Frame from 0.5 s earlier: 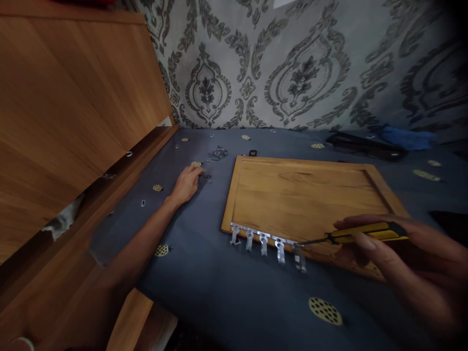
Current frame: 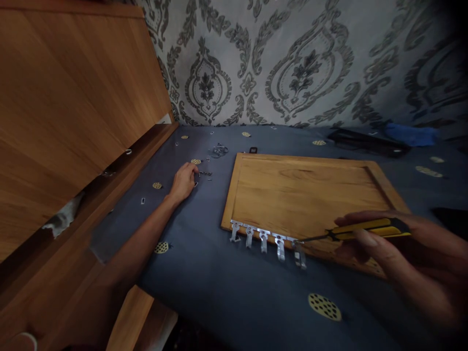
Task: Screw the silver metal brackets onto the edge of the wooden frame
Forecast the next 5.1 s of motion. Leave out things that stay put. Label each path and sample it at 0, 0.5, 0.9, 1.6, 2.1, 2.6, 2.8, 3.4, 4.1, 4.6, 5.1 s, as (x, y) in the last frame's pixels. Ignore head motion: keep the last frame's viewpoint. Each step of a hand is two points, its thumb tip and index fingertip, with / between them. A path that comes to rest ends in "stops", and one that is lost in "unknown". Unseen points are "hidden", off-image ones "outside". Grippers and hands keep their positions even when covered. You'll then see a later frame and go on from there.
yellow and black screwdriver: hidden (356, 231) (358, 232) (360, 233) (367, 237) (368, 236) (369, 237) (370, 235) (380, 234) stops
small metal screw: hidden hidden hidden (196, 177) (203, 180) (245, 203) (261, 217) (295, 241) stops
left hand: (191, 173)/(199, 174) (197, 176)/(201, 176) (196, 178)/(202, 178) (197, 178)/(199, 180) (203, 181)/(203, 180) (247, 205)/(245, 205) (264, 219)/(263, 220) (292, 242)/(298, 243) (300, 242)/(299, 238) (316, 246)/(310, 242) (309, 242)/(296, 235)

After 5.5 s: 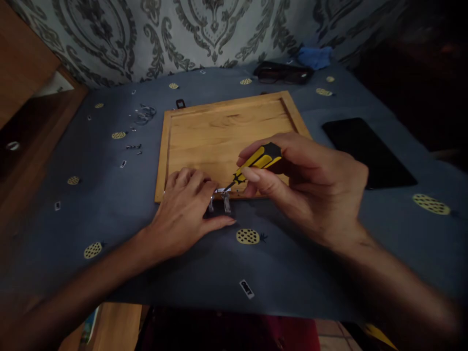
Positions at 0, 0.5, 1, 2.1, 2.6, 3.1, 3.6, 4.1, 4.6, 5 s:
yellow and black screwdriver: (253, 166) (254, 163) (254, 166) (251, 170) (257, 169) (253, 170) (249, 173) (249, 173) (246, 177) (239, 182)
right hand: (232, 172)/(240, 168) (235, 166)/(238, 159) (238, 166)/(240, 163) (241, 169)/(238, 155) (245, 164)/(242, 153) (242, 167)/(241, 154) (238, 172)/(236, 162) (239, 173)/(236, 163) (236, 179)/(240, 164) (232, 186)/(236, 158)

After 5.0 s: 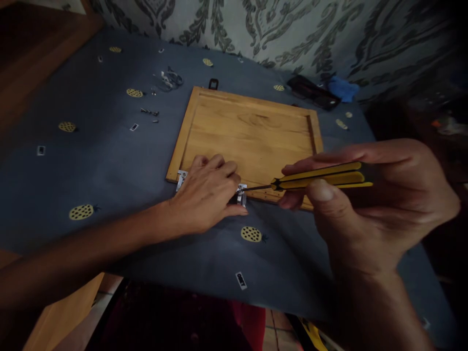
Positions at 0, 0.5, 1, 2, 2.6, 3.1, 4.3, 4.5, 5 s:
yellow and black screwdriver: (309, 179) (308, 172) (341, 161) (307, 174) (302, 175) (322, 166) (311, 168) (312, 168) (315, 169)
left hand: (244, 210)/(230, 190) (244, 210)/(230, 189) (246, 212)/(230, 189) (244, 209)/(230, 189) (244, 210)/(231, 188) (244, 210)/(230, 189) (230, 209)/(221, 185) stops
right hand: (289, 182)/(329, 152) (286, 171)/(311, 158) (320, 159)/(338, 137) (288, 173)/(310, 160) (284, 173)/(307, 166) (302, 165)/(343, 155) (296, 164)/(306, 156) (295, 163)/(305, 160) (298, 165)/(306, 162)

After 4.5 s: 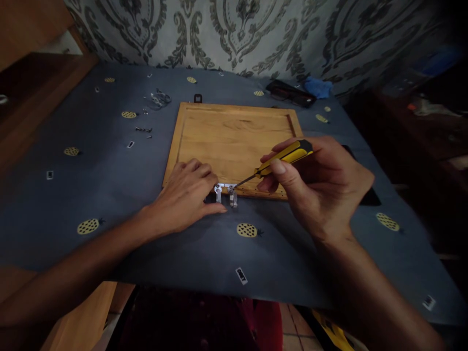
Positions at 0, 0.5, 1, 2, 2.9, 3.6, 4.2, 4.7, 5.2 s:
yellow and black screwdriver: (276, 163) (278, 163) (277, 162) (278, 162) (277, 163) (282, 163) (260, 162) (253, 164) (248, 163)
left hand: (224, 208)/(214, 188) (224, 210)/(215, 186) (215, 204)/(203, 184) (221, 205)/(209, 188) stops
right hand: (263, 160)/(271, 157) (264, 162)/(272, 158) (259, 164)/(271, 156) (262, 163)/(272, 156) (263, 162)/(271, 158) (268, 163)/(277, 153) (251, 160)/(256, 153) (240, 164)/(249, 156) (234, 167)/(238, 153)

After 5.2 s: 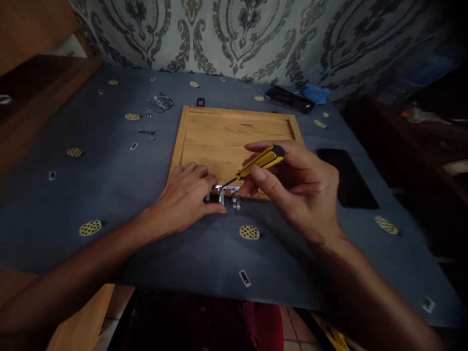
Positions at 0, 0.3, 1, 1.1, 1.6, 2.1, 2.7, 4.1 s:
yellow and black screwdriver: (254, 166) (253, 166) (253, 166) (293, 150) (264, 166) (260, 169) stops
right hand: (241, 170)/(244, 156) (234, 174)/(243, 169) (239, 169)/(253, 168) (274, 150)/(277, 148) (244, 171)/(255, 166) (240, 175)/(252, 170) (233, 171)/(262, 180) (237, 171)/(263, 178)

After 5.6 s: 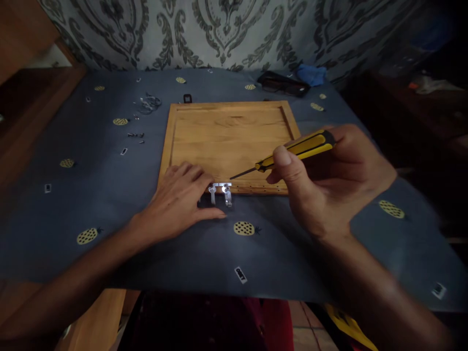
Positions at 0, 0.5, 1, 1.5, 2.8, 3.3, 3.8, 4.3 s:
yellow and black screwdriver: (288, 155) (296, 155) (287, 159) (278, 160) (259, 162) (245, 172) (244, 164) (238, 167)
left hand: (225, 214)/(211, 188) (233, 214)/(217, 187) (231, 209)/(217, 188) stops
right hand: (260, 153)/(290, 163) (270, 153)/(297, 164) (265, 155)/(287, 165) (258, 160)/(280, 165) (243, 168)/(252, 151) (233, 183)/(226, 171) (228, 167)/(237, 166) (223, 172)/(235, 163)

